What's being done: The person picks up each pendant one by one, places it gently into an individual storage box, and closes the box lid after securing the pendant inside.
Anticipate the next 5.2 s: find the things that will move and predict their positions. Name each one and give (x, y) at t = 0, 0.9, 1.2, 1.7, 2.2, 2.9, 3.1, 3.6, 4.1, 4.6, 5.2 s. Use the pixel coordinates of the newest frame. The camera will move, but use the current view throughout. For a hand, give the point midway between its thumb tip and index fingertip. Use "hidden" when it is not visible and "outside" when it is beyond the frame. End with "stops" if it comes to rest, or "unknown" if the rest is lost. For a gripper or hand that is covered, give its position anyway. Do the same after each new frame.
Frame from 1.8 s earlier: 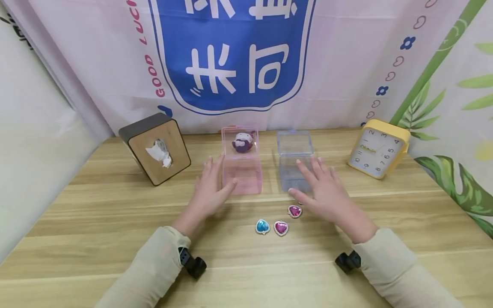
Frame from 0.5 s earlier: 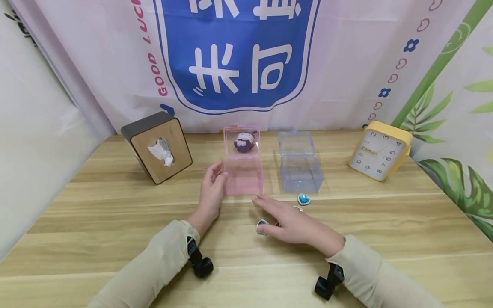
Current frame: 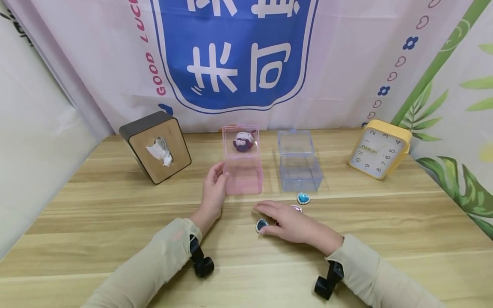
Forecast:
blue heart pendant: (262, 226) (262, 222) (261, 217) (262, 215) (261, 206) (255, 191) (253, 185) (248, 175) (243, 167) (243, 173) (242, 182)
right hand: (249, 218) (251, 220) (250, 217) (252, 210) (254, 201) (248, 186) (247, 180) (242, 169) (235, 162) (234, 167) (234, 176)

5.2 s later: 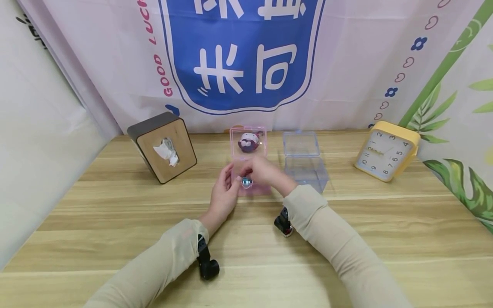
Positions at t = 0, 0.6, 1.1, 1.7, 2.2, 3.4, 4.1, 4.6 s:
right hand: (239, 176) (236, 177) (238, 168) (247, 165) (257, 180) (276, 227) stops

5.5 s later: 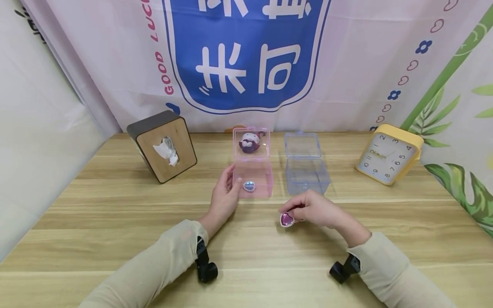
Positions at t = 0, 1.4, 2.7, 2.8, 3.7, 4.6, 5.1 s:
pink heart pendant: (287, 220) (269, 179) (258, 183) (260, 182) (264, 179) stops
left hand: (232, 172) (232, 172) (232, 172) (232, 172) (242, 163) (287, 166) (289, 168)
right hand: (279, 213) (262, 174) (248, 179) (248, 178) (275, 177) (296, 207) (292, 209)

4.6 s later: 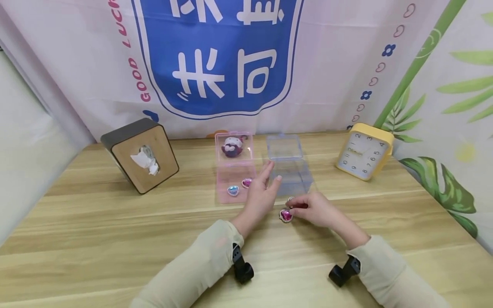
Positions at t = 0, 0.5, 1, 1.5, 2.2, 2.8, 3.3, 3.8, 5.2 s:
pink heart pendant: (286, 216) (285, 215) (287, 218) (291, 220) (295, 211) (295, 185) (291, 173) (287, 175) (285, 186)
right hand: (281, 208) (277, 211) (278, 217) (284, 218) (289, 206) (292, 180) (289, 168) (281, 170) (281, 167)

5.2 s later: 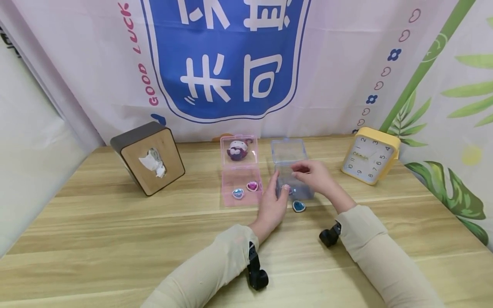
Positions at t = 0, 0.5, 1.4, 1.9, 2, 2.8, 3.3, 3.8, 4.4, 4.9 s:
blue heart pendant: (299, 206) (299, 206) (298, 206) (297, 207) (297, 207) (297, 212) (300, 212) (304, 205) (301, 190) (300, 181)
right hand: (286, 171) (301, 181) (293, 202) (290, 204) (289, 205) (288, 210) (294, 208) (299, 200) (297, 186) (296, 176)

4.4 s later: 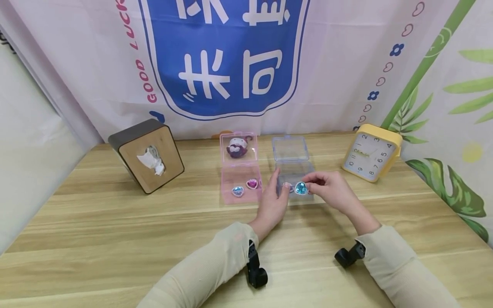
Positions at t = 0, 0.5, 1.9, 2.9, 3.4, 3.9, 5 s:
blue heart pendant: (301, 188) (300, 178) (297, 183) (304, 187) stops
right hand: (297, 184) (296, 174) (288, 176) (307, 153) (304, 155) (303, 148) (313, 150)

